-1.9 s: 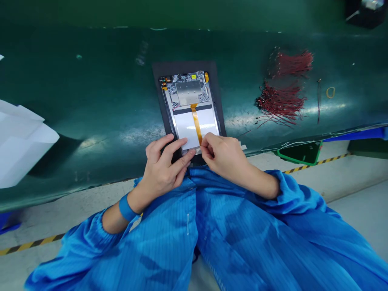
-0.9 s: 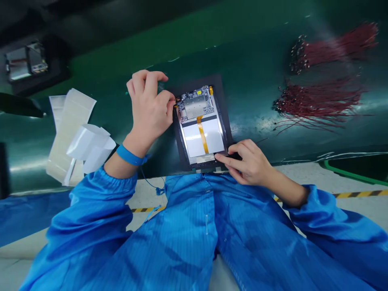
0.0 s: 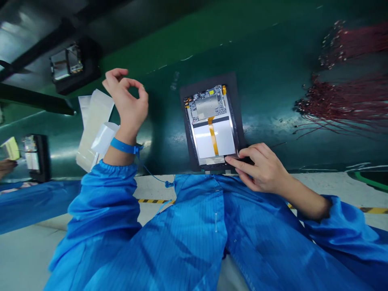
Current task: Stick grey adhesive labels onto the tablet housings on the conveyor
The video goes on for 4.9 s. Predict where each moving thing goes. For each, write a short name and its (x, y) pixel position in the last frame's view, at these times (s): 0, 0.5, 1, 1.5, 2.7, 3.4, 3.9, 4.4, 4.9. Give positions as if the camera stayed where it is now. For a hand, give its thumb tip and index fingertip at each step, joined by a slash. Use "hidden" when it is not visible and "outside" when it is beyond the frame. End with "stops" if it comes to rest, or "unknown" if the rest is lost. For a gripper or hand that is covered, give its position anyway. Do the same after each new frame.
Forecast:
open tablet housing on black foam tray: (210, 126) (210, 126) (211, 123) (208, 124) (229, 20) outside stops
open tablet housing on black foam tray: (67, 63) (67, 63) (67, 63) (67, 63) (67, 63) (67, 63) (63, 38) (60, 12) (138, 100)
left hand: (142, 86)/(135, 90) (142, 97)/(143, 97) (203, 172)/(213, 166) (194, 166)/(198, 156) (196, 141)/(194, 123) (63, 67)/(59, 70) unknown
right hand: (239, 167)/(227, 159) (238, 168)/(227, 159) (238, 171)/(226, 161) (212, 169)/(203, 152) (224, 59)/(221, 41) (182, 129)/(169, 124) (184, 134)/(172, 130) (180, 133)/(171, 131) (210, 162)/(219, 163)

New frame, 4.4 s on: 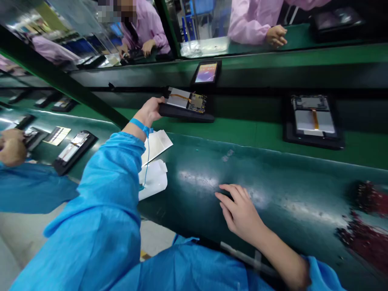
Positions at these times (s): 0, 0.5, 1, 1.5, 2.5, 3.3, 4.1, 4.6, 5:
open tablet housing on black foam tray: (187, 102) (238, 190) (255, 222) (248, 217) stops
left hand: (169, 92)/(169, 96) (202, 185)/(205, 184) (223, 237)/(221, 219) (227, 224)/(227, 207) (288, 265)/(275, 258) (226, 264)/(235, 267) (240, 268)/(251, 275) (206, 242)/(213, 239) (158, 183)/(142, 163)
right hand: (225, 202)/(216, 196) (249, 253)/(256, 258) (298, 231)/(286, 202) (355, 262)/(348, 256) (284, 263)/(277, 244) (258, 278)/(260, 281) (258, 274)/(261, 278) (286, 260)/(281, 257) (260, 254)/(259, 255)

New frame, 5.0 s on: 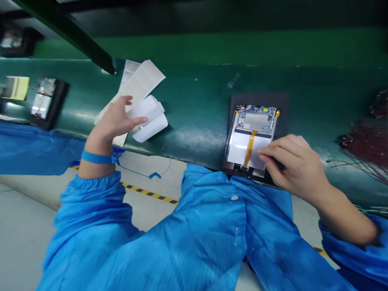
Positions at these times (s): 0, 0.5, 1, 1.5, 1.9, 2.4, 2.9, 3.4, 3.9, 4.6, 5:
curled white label backing sheet: (149, 118) (173, 164) (181, 159) (182, 168) (156, 121) (157, 112) stops
grey adhesive label: hidden hidden (167, 138) (171, 139) (227, 103) (241, 170) (238, 166) (239, 166) (238, 166) (239, 166) (241, 167)
left hand: (153, 115)/(130, 100) (143, 114)/(156, 131) (164, 134)/(165, 135) (187, 149)/(176, 132) (152, 96)/(133, 78) unknown
right hand: (262, 157)/(261, 158) (162, 127)/(156, 118) (176, 126)/(172, 128) (181, 128)/(179, 132) (235, 116)/(232, 112) (249, 170)/(250, 176) (248, 168)/(248, 173) (248, 168)/(248, 173) (248, 168)/(247, 172) (251, 166)/(248, 169) (248, 179)/(249, 167)

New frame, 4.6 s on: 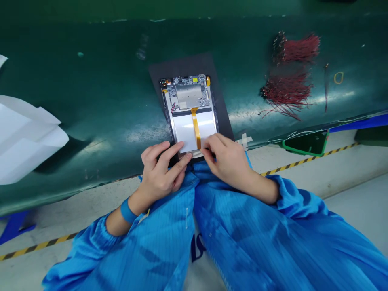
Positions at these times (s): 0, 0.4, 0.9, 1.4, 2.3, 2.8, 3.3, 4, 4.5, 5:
open tablet housing on black foam tray: (191, 114) (191, 114) (192, 113) outside outside (199, 113) (198, 114) (200, 112) stops
left hand: (184, 166)/(191, 156) (185, 166)/(191, 153) (176, 165)/(192, 160) (121, 158)/(129, 143) outside (166, 99)/(163, 103) (168, 76)/(166, 80) (159, 76)/(160, 77) (60, 60)/(63, 60) (73, 69)/(79, 71)
right hand: (205, 149)/(205, 152) (209, 161)/(204, 150) (204, 163)/(192, 158) (204, 42)/(194, 30) outside (222, 109)/(227, 111) (225, 104)/(226, 110) stops

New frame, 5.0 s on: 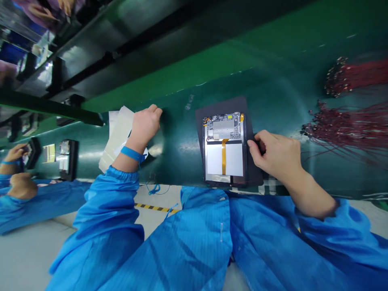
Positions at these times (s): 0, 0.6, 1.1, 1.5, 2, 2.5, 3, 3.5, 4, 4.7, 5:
open tablet housing on black foam tray: (224, 148) (227, 110) (215, 26) (168, 53) stops
curled white label backing sheet: (128, 152) (128, 152) (128, 152) (128, 152) (136, 176) (124, 172) (133, 182) (137, 185) stops
grey adhesive label: (218, 178) (225, 138) hidden hidden hidden hidden hidden hidden hidden hidden hidden
grey adhesive label: hidden hidden hidden hidden hidden (120, 158) (126, 163) (133, 168) (132, 166) stops
left hand: (157, 118)/(160, 117) (206, 147)/(206, 125) (117, 138)/(111, 126) (123, 151)/(123, 140) (103, 155)/(120, 166) (113, 165)/(122, 154) (99, 174)/(115, 153) (124, 166)/(131, 168) (116, 166)/(131, 173) (132, 166)/(138, 166) (123, 170)/(135, 165)
right hand: (251, 143)/(255, 144) (239, 145)/(261, 110) (218, 46)/(244, 10) (177, 132)/(174, 123) (138, 166)/(128, 151) (120, 154)/(138, 156) (130, 153)/(139, 155) (130, 174)/(130, 161) (136, 172)/(137, 166) (132, 162)/(139, 159) (137, 160)/(136, 155)

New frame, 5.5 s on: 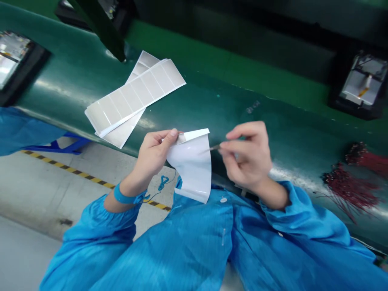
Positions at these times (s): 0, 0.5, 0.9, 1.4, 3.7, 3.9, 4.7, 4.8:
open tablet housing on black foam tray: (97, 10) (97, 10) (97, 10) (97, 10) outside (175, 16) (265, 151) (272, 156)
curled white label backing sheet: (193, 164) (190, 168) (187, 170) (185, 171) hidden hidden (171, 123) (171, 123)
grey adhesive label: (212, 149) (191, 99) (183, 101) (186, 101) (236, 120) (244, 112) (340, 156) (347, 137)
grey adhesive label: hidden (190, 139) (190, 139) (188, 141) (228, 131) (233, 129) (313, 161) (313, 146)
left hand: (182, 131)/(186, 141) (189, 137)/(185, 142) (190, 136)/(186, 143) (195, 144)/(188, 142) outside unknown
right hand: (217, 146)/(214, 143) (200, 139)/(196, 112) (199, 141)/(192, 113) (198, 141)/(192, 114) (238, 137)/(241, 121) (245, 135)/(251, 121) (316, 168)/(332, 161) (321, 151)/(337, 142)

